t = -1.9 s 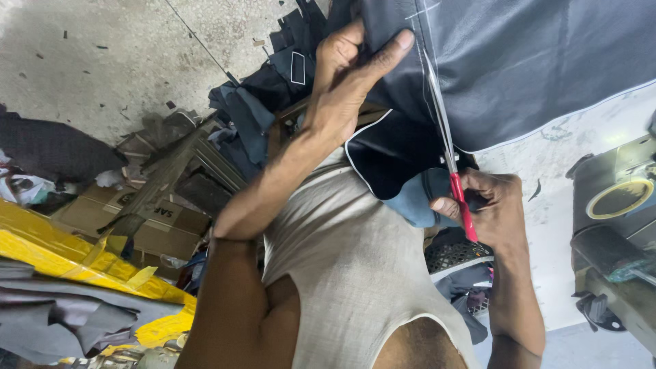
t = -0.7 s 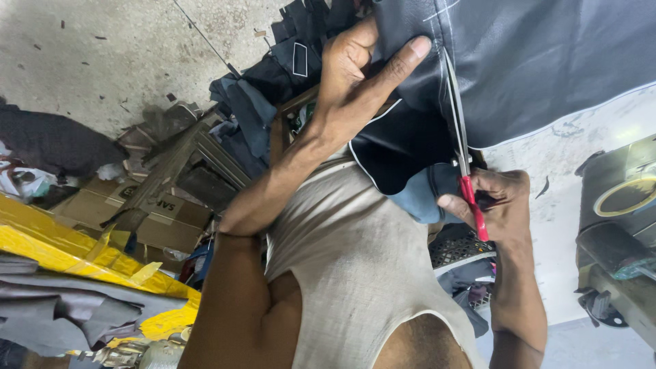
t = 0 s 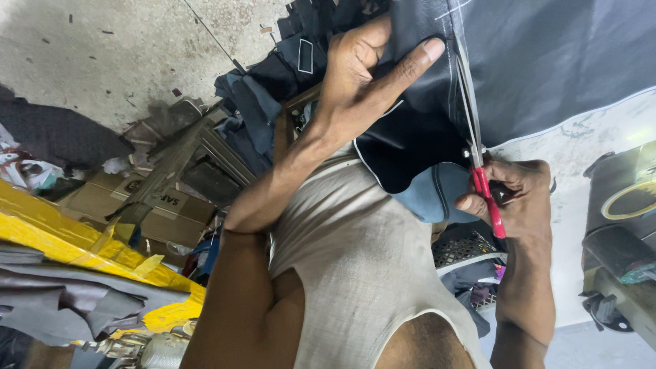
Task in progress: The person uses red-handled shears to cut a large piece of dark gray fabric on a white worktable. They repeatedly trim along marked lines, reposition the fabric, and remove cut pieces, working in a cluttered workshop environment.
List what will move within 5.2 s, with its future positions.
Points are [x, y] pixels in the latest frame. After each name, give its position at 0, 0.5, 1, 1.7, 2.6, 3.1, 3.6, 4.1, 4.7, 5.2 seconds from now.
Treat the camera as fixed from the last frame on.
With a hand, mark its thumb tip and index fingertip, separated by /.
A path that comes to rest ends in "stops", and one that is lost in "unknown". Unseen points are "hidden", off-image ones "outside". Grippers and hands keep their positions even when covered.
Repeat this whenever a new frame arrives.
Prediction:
red-handled shears: [477, 157] [474, 165] [494, 149] [512, 138] [474, 175] [428, 184] [427, 180] [426, 178] [424, 174] [492, 213]
large dark gray fabric panel: [518, 62] [521, 63] [518, 58] [519, 61] [537, 64] [541, 79] [545, 84] [547, 91] [544, 90] [525, 34]
left hand: [432, 52]/[439, 38] [432, 42]/[427, 39] [424, 40]/[385, 80] [433, 35]/[424, 64] [441, 57]/[390, 96] [447, 75]/[421, 115] [449, 87]/[434, 114] [454, 89]/[435, 116] [447, 91]/[435, 111] outside
right hand: [451, 204]/[476, 192] [453, 213]/[472, 202] [483, 204]/[499, 182] [500, 188]/[520, 167] [458, 224]/[474, 214] [408, 238]/[410, 223] [399, 226]/[411, 216] [391, 214]/[410, 214] [395, 198]/[414, 211] [448, 237]/[448, 228]

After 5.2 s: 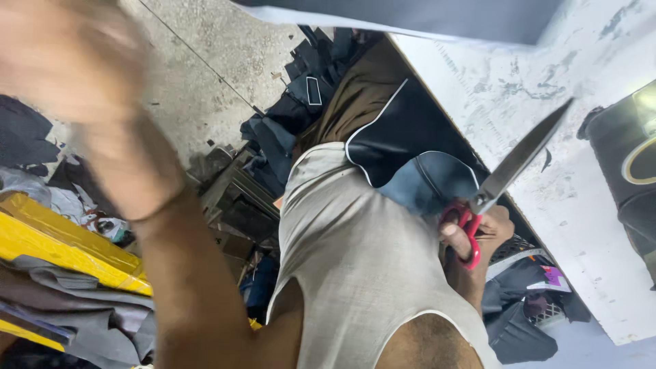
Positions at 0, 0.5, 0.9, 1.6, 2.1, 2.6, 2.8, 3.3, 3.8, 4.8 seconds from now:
red-handled shears: [489, 195] [519, 215] [535, 214] [519, 184] [505, 203] [516, 216] [512, 209] [504, 203] [492, 195] [493, 177]
large dark gray fabric panel: [430, 16] hidden hidden [527, 31] [510, 50] [505, 48] [494, 46] [490, 46] [488, 52] [495, 51]
right hand: [444, 224]/[450, 218] [476, 237]/[471, 240] [498, 231]/[490, 238] [490, 213]/[489, 220] [494, 240]/[491, 246] [514, 258]/[512, 262] [495, 253]/[517, 253] [483, 244]/[506, 242] [469, 227]/[484, 234] [471, 206]/[484, 221]

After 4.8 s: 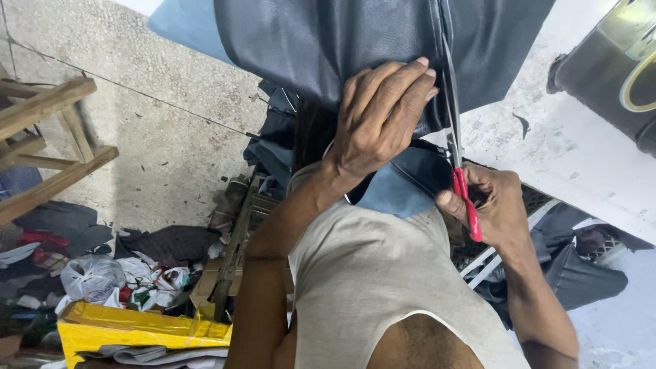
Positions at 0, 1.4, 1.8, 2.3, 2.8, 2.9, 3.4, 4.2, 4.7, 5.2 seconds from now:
red-handled shears: [456, 154] [457, 136] [457, 134] [456, 134] [462, 121] [462, 121] [458, 125] [454, 125] [452, 144] [450, 132]
large dark gray fabric panel: [374, 43] [373, 44] [379, 46] [380, 40] [387, 37] [387, 38] [411, 52] [407, 58] [383, 40] [411, 51]
left hand: [434, 89]/[429, 73] [421, 83]/[432, 68] [423, 85]/[433, 68] [418, 83]/[430, 69] [425, 86]/[436, 69] [428, 87]/[436, 68] [417, 2]/outside [407, 13]/outside [557, 75]/[581, 56] [411, 37]/[422, 8]
right hand: [436, 196]/[464, 202] [434, 177]/[461, 185] [432, 172]/[464, 188] [435, 174]/[456, 188] [435, 159]/[465, 174] [436, 157]/[466, 177] [443, 168]/[449, 167] [433, 159]/[462, 181] [435, 154]/[449, 160] [437, 173]/[443, 175]

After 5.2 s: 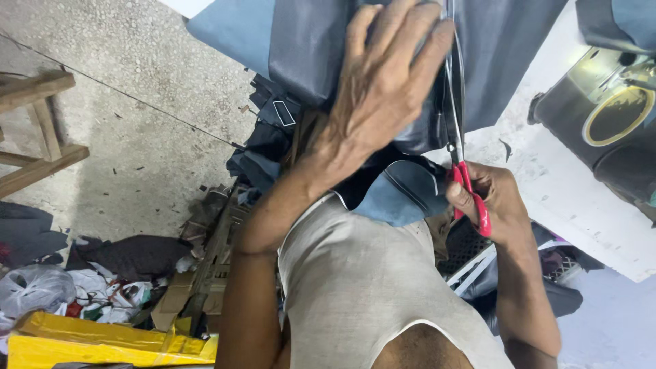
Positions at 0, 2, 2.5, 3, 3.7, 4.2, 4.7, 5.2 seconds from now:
red-handled shears: [457, 150] [462, 134] [499, 124] [501, 111] [505, 112] [512, 112] [504, 116] [459, 164]
large dark gray fabric panel: [425, 72] hidden [430, 20] [426, 23] [425, 36] [430, 31] [425, 39] [454, 60]
right hand: [444, 187]/[447, 190] [471, 173]/[454, 183] [498, 176]/[492, 177] [506, 162]/[501, 161] [494, 161]/[513, 163] [495, 158]/[525, 167] [486, 161]/[509, 171] [461, 225]/[435, 212]

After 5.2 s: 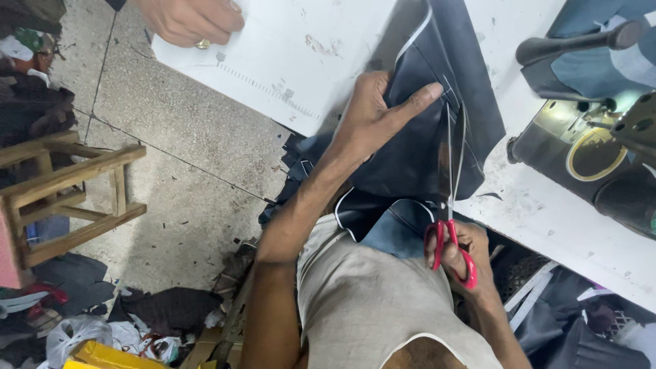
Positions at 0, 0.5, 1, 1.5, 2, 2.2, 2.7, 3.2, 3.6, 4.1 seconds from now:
red-handled shears: [447, 203] [437, 192] [438, 192] [436, 196] [433, 195] [433, 195] [431, 188] [445, 200] [466, 190] [460, 205]
large dark gray fabric panel: [430, 123] [427, 122] [425, 128] [428, 130] [426, 131] [427, 129] [434, 120] [436, 105] [417, 112] [410, 111]
left hand: [435, 92]/[425, 106] [423, 93]/[423, 99] [425, 100]/[415, 115] [427, 102]/[428, 105] [428, 104]/[425, 114] [430, 103]/[428, 108] [432, 100]/[424, 116] [430, 54]/[432, 71] [423, 37]/[420, 40] [428, 97]/[431, 70]
right hand: [453, 255]/[433, 250] [422, 234]/[426, 237] [423, 232]/[429, 235] [418, 233]/[423, 235] [410, 228]/[421, 234] [410, 224]/[422, 236] [408, 216]/[419, 231] [424, 227]/[425, 234] [439, 223]/[458, 233] [455, 248]/[461, 242]

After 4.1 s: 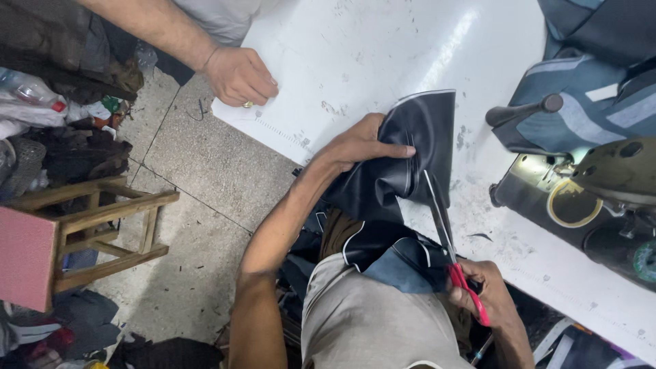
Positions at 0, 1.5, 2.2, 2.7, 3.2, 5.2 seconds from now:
red-handled shears: [450, 253] [460, 246] [458, 245] [457, 242] [458, 232] [497, 214]
large dark gray fabric panel: [400, 166] [388, 167] [391, 165] [395, 166] [400, 171] [297, 142]
left hand: [412, 155]/[415, 138] [408, 151]/[402, 146] [410, 147]/[402, 148] [412, 153]/[404, 149] [411, 156]/[405, 120] [338, 8]/outside
right hand: [446, 291]/[454, 291] [474, 291]/[471, 285] [458, 286]/[463, 280] [457, 284]/[461, 274] [452, 273]/[467, 265] [482, 252]/[507, 248]

